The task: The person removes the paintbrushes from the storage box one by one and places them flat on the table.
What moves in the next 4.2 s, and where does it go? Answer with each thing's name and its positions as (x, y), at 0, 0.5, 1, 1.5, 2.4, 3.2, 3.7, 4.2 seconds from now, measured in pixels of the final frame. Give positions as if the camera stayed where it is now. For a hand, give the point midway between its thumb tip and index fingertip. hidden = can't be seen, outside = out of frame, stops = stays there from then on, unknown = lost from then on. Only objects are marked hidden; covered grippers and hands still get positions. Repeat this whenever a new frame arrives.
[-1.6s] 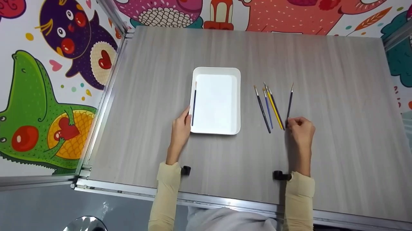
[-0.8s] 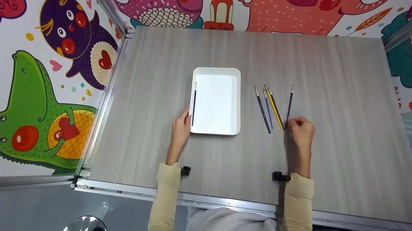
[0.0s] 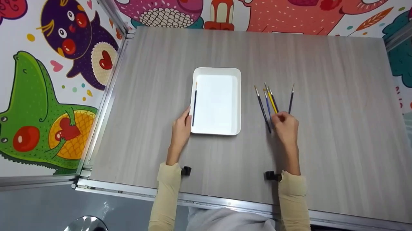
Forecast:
right hand: (273, 119) (256, 115) (240, 115) (224, 119) (206, 123) (196, 122) stops

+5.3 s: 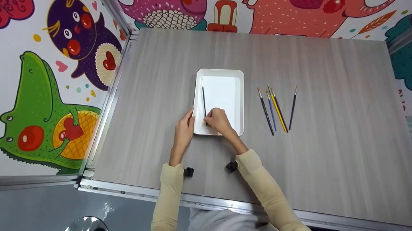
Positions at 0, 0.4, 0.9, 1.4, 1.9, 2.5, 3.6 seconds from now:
dark blue paintbrush: (204, 101) (215, 96) (228, 91) (247, 90) (283, 97) (299, 107) (303, 109)
right hand: (207, 123) (217, 118) (230, 114) (253, 115) (283, 120) (300, 128) (308, 129)

